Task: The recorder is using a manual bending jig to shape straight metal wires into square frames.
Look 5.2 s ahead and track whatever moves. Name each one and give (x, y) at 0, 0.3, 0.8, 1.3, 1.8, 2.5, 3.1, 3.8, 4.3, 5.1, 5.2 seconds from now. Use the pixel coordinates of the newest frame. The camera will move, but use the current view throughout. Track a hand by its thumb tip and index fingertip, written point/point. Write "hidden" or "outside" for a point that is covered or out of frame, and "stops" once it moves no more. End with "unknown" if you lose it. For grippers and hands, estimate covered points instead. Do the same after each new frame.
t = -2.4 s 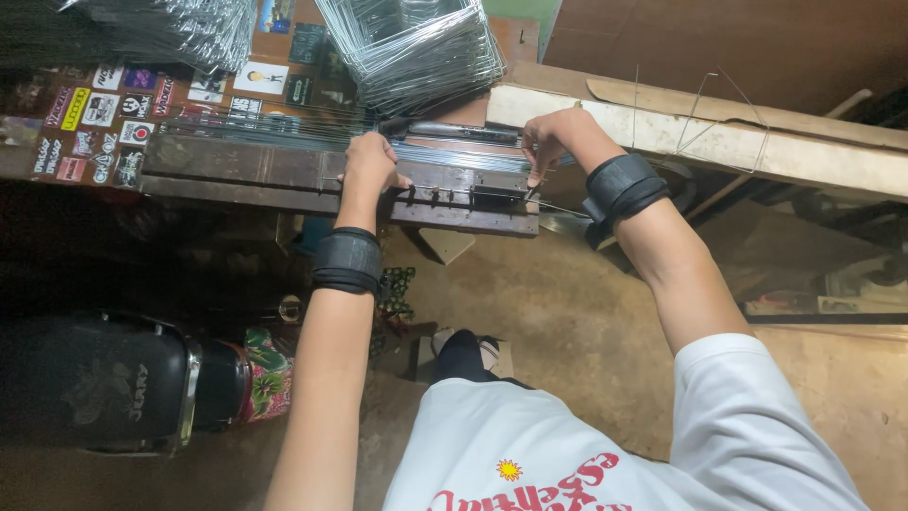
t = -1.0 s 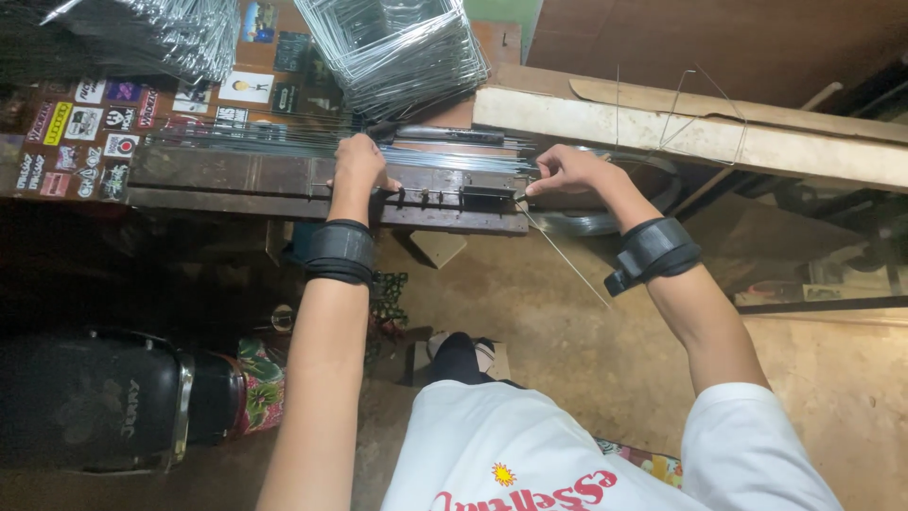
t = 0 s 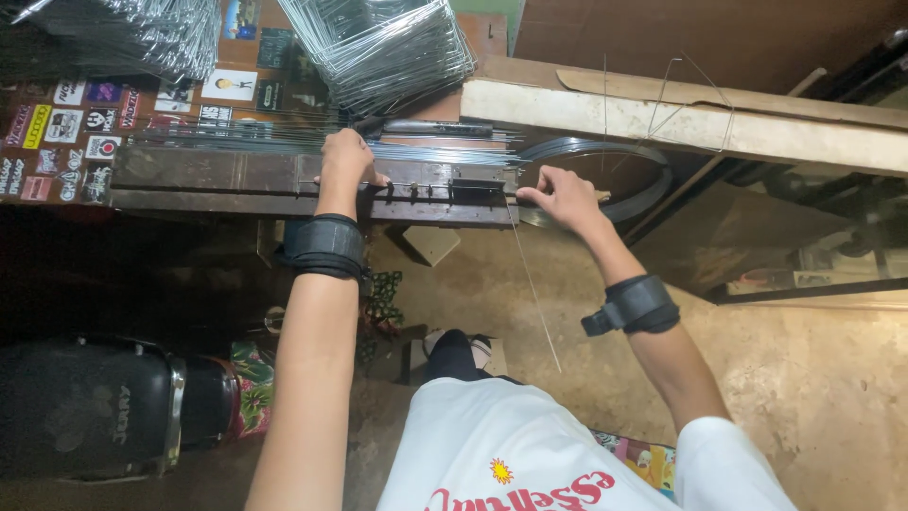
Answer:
hand bending tool with tan handle: (562, 196) (559, 204) (555, 210) (551, 216) (551, 220) (550, 221) (552, 220) (539, 223) (532, 233) (523, 240) (522, 237)
left hand: (369, 154)/(362, 152) (385, 178)/(364, 164) (385, 179)/(367, 165) stops
right hand: (517, 195)/(546, 194) (516, 194)/(545, 199) (516, 194)/(545, 205) (516, 197)/(543, 211) (516, 200)/(542, 215) (515, 200)/(542, 218) (516, 201)/(541, 216) (511, 223)/(527, 224) (502, 240)/(511, 240) (495, 255)/(498, 244) (496, 252)/(498, 243)

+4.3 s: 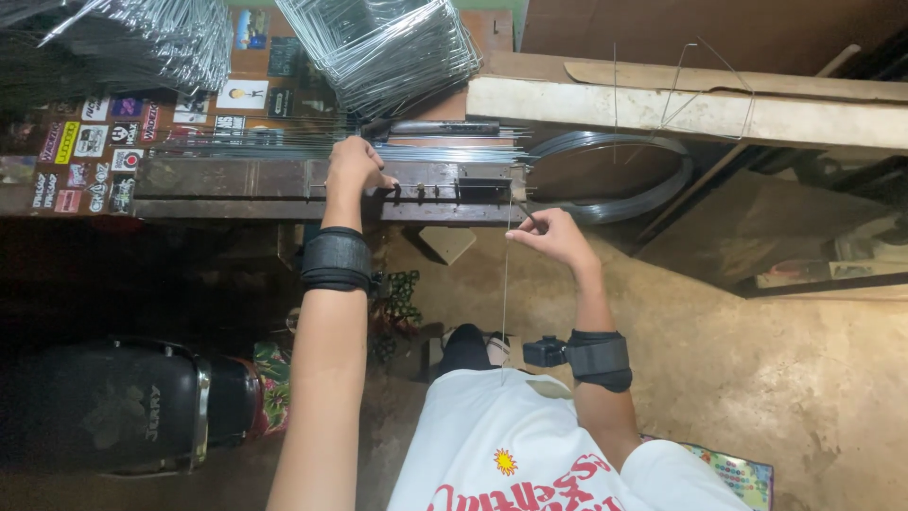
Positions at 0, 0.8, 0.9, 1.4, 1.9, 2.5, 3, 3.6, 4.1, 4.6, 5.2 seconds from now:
thin steel wire: (504, 189) (503, 183) (503, 185) (509, 193) (446, 186) (428, 190) (432, 191) stops
hand bending tool with tan handle: (542, 227) (533, 235) (531, 232) (541, 215) (522, 195) (499, 200) (499, 202) (498, 195) (501, 196) (504, 200) (518, 198)
left hand: (395, 185)/(377, 171) (395, 179)/(377, 162) (394, 180)/(380, 165) (388, 174)/(384, 175) (399, 217)/(393, 199) (425, 203)/(417, 186) (435, 206)/(425, 186) (431, 180)/(432, 184) (438, 183)/(440, 187) (430, 187)/(442, 188) (432, 194)/(440, 187)
right hand: (510, 235)/(521, 235) (505, 250)/(508, 240) (505, 248)/(508, 238) (513, 219)/(516, 209) (515, 186)/(507, 173) (495, 197)/(477, 175) (489, 194)/(479, 177) (488, 195)/(486, 177) (491, 198)/(490, 176) (493, 200)/(491, 177) (500, 199)/(500, 179)

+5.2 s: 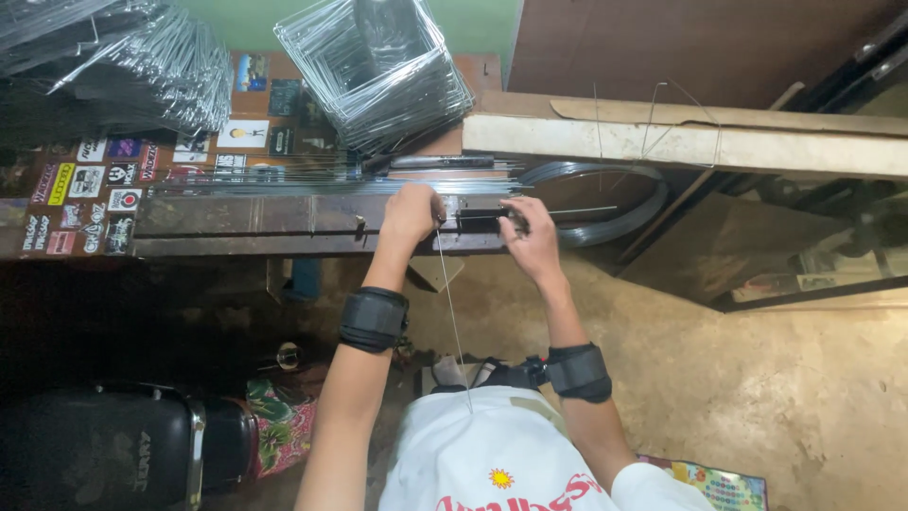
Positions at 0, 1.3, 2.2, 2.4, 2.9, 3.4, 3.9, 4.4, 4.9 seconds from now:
hand bending tool with tan handle: (519, 223) (567, 165) (542, 163) (539, 161) (535, 163) (543, 165) (545, 167) (554, 170) (566, 184)
left hand: (433, 220)/(441, 213) (448, 232)/(450, 218) (439, 231)/(447, 221) (438, 231)/(445, 220) (435, 226)/(444, 217) (435, 221)/(442, 214) (440, 220)/(442, 207) stops
right hand: (502, 224)/(502, 205) (546, 196)/(545, 195) (526, 211)/(531, 190) (523, 208)/(529, 189) (522, 195)/(526, 186) (518, 211)/(528, 193) (519, 209)/(535, 191) (522, 207)/(540, 191) (525, 206)/(545, 201)

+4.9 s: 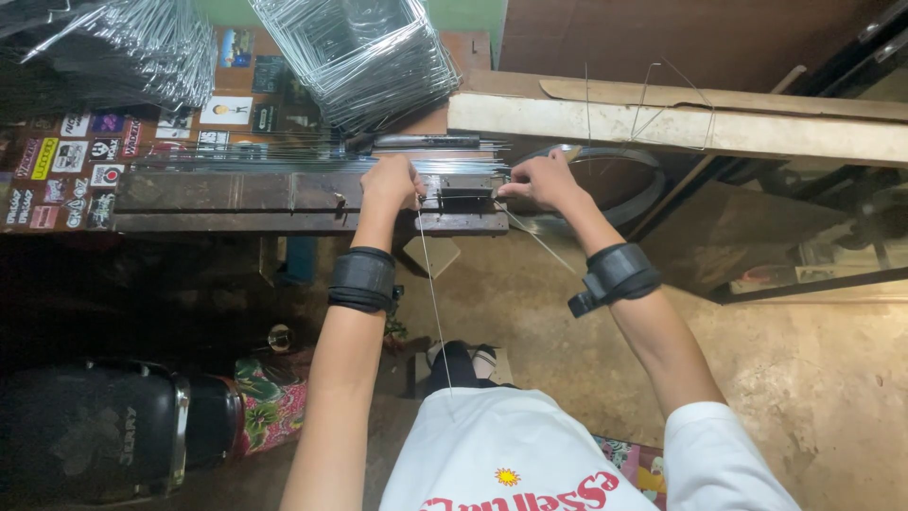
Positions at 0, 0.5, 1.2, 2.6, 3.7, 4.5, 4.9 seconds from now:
hand bending tool with tan handle: (541, 173) (545, 187) (544, 203) (542, 217) (543, 221) (533, 245) (516, 255)
right hand: (498, 195)/(521, 191) (498, 192)/(512, 195) (496, 196)/(515, 205) (497, 204)/(515, 213) (500, 200)/(514, 218) (501, 255)/(516, 254) (492, 274)/(491, 263)

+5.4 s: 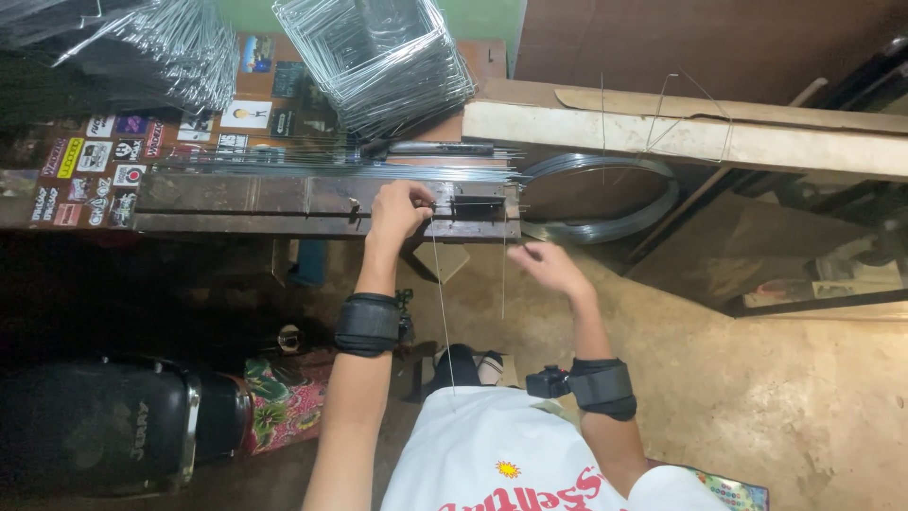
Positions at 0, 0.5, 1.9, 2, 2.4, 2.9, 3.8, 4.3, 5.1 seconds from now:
thin steel wire: (431, 206) (433, 208) (434, 208) (434, 207) (436, 209) (435, 207) (437, 214) (446, 200) (390, 228)
hand bending tool with tan handle: (539, 257) (556, 232) (554, 233) (554, 233) (556, 235) (552, 229) (506, 262) (526, 226) (522, 213)
left hand: (430, 212)/(431, 199) (430, 200)/(435, 201) (430, 200)/(434, 197) (429, 200)/(434, 198) (432, 205)/(438, 205) (430, 208)/(436, 201) (465, 205)/(461, 184) (460, 191)/(458, 176) (402, 184)/(405, 175)
right hand: (511, 255)/(514, 258) (529, 223)/(525, 212) (528, 223)/(522, 210) (529, 223)/(522, 210) (528, 222)/(523, 211) (531, 228)/(525, 218) (488, 267)/(488, 261) (507, 223)/(518, 213) (505, 204)/(505, 197)

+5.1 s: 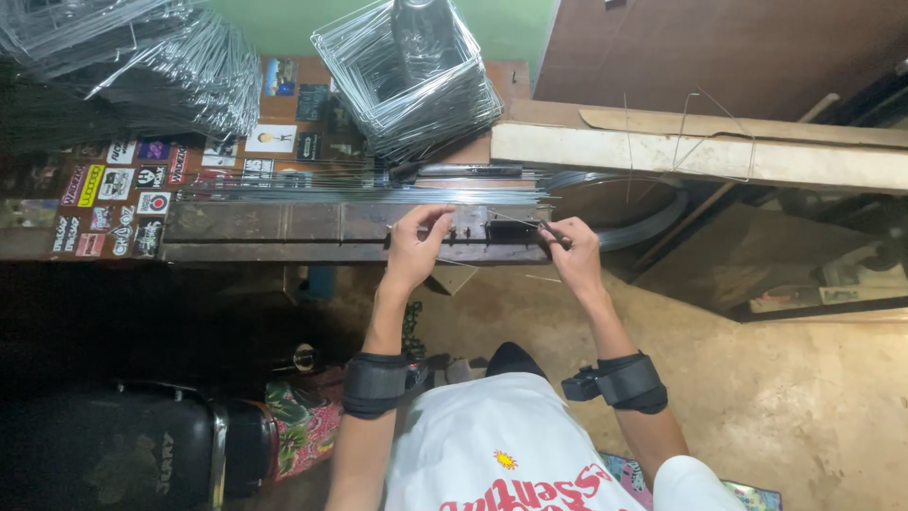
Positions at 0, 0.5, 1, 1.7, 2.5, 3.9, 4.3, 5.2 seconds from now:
thin steel wire: (433, 258) (431, 285) (436, 299) (433, 302) (440, 306) stops
hand bending tool with tan handle: (562, 240) (566, 234) (565, 235) (577, 225) (611, 198) (571, 184) (585, 195) (591, 199)
left hand: (448, 217)/(450, 207) (437, 239)/(434, 212) (429, 240)/(431, 227) (441, 236)/(439, 226) (438, 239)/(443, 224) (426, 241)/(435, 231) stops
right hand: (545, 231)/(544, 223) (548, 223)/(546, 215) (556, 229)/(549, 219) (557, 219)/(560, 207) (569, 222)/(578, 216) (550, 233)/(562, 209) (550, 232)/(577, 215) (548, 233)/(573, 217)

